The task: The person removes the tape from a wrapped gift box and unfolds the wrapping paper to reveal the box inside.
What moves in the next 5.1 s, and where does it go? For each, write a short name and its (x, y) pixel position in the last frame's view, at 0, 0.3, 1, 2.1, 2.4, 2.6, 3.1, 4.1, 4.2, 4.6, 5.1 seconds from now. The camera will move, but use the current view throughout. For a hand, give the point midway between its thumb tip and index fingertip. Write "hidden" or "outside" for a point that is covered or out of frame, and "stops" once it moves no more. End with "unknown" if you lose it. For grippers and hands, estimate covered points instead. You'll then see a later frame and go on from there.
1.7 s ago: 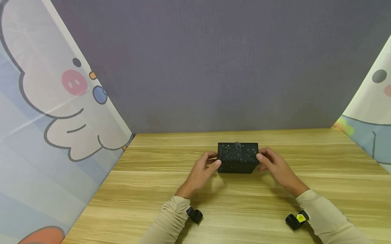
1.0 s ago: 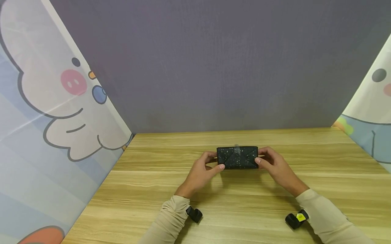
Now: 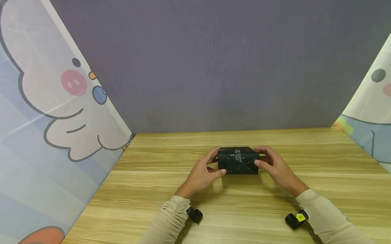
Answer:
left hand: (224, 160) (226, 163) (227, 168) stops
right hand: (258, 156) (257, 157) (255, 160) (251, 163) (245, 167) (243, 168) (243, 169) (245, 171) (245, 172) (245, 175) (246, 180)

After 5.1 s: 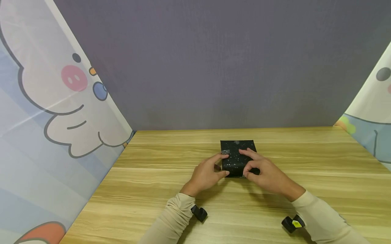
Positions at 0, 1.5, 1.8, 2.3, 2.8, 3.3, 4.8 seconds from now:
left hand: (230, 166) (230, 165) (230, 165) (230, 165) (230, 165) (230, 165) (230, 157)
right hand: (246, 179) (247, 174) (247, 171) (252, 164) (253, 159) (251, 158) (249, 159)

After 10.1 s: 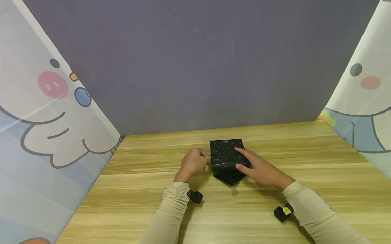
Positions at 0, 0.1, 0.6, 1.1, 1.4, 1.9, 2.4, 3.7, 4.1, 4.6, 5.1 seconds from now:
left hand: (209, 161) (209, 161) (209, 160) (211, 150) (214, 155) (214, 159) (219, 163) (221, 155) (221, 153) (221, 153) (214, 152)

